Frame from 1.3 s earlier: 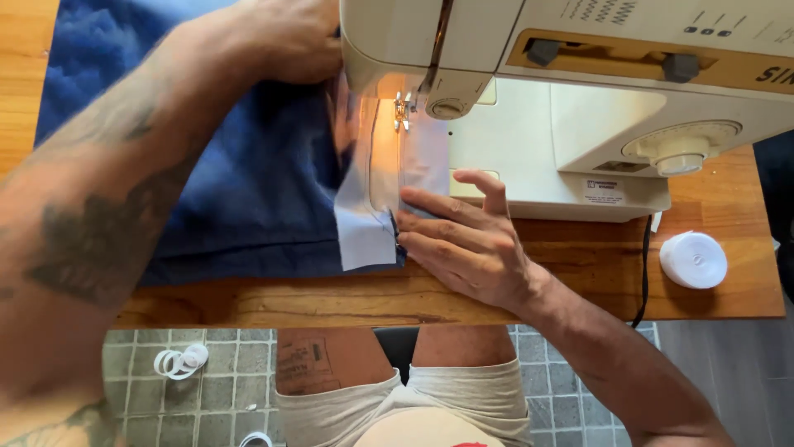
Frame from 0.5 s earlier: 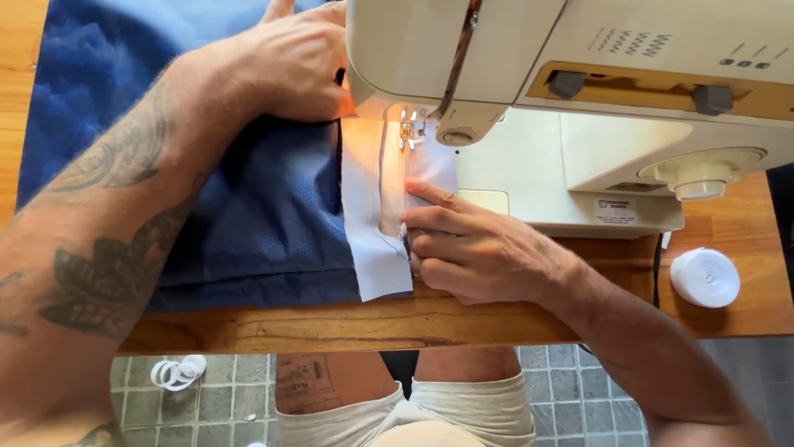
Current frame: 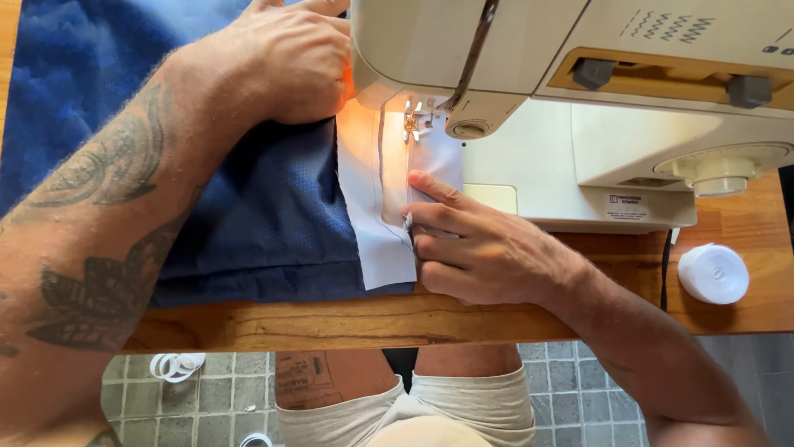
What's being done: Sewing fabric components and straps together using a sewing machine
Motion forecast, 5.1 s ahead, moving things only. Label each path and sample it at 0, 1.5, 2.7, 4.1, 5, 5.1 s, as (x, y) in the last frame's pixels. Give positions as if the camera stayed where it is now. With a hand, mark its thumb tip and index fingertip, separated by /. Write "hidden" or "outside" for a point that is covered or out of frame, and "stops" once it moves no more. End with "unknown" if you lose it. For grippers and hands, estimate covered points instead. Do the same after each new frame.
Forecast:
blue fabric piece with white lining edge: (254, 168) (250, 185) (257, 159) (256, 152) (232, 110) (227, 104)
left hand: (325, 82)/(311, 85) (366, 121)/(333, 135) (396, 102)/(370, 107) (376, 113)/(374, 114) (398, 218)/(393, 199) (395, 212)/(392, 202)
right hand: (425, 244)/(449, 268) (422, 242)/(440, 251) (423, 224)/(419, 222) (417, 216)/(412, 202) (435, 214)/(412, 202) (438, 210)/(414, 206)

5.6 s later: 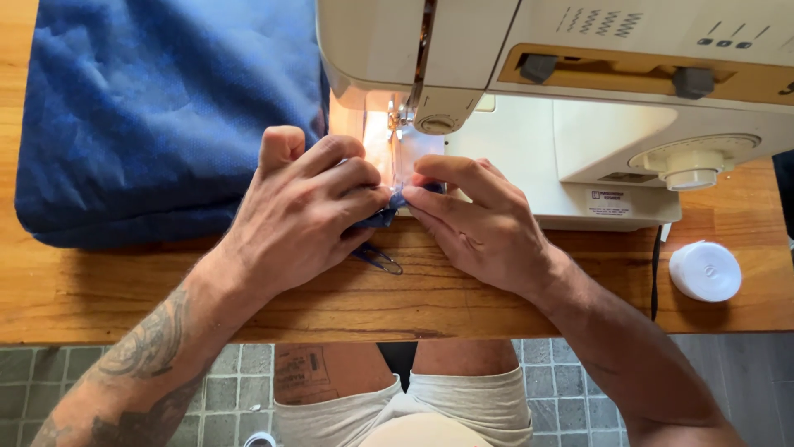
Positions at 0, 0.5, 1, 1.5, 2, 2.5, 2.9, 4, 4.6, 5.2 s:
blue fabric piece with white lining edge: (211, 109) (211, 111) (203, 121) (210, 119) (204, 120) (209, 116) (203, 119) (195, 118) (192, 118) (198, 119)
left hand: (389, 213)/(385, 193) (388, 198)/(395, 185) (379, 206)/(392, 182) (382, 206)/(398, 186) (378, 211)/(399, 178) (390, 203)/(394, 213) (387, 198)/(391, 200) (376, 216)/(388, 185) (375, 195)/(376, 196) (363, 201)/(373, 197)
right hand: (414, 204)/(408, 194) (411, 206)/(404, 194) (440, 161)/(441, 154) (433, 122)/(483, 131) (455, 130)/(485, 139) (449, 132)/(476, 148) (460, 136)/(486, 136) (463, 159)/(454, 165) (405, 201)/(389, 190) (408, 212)/(388, 199)

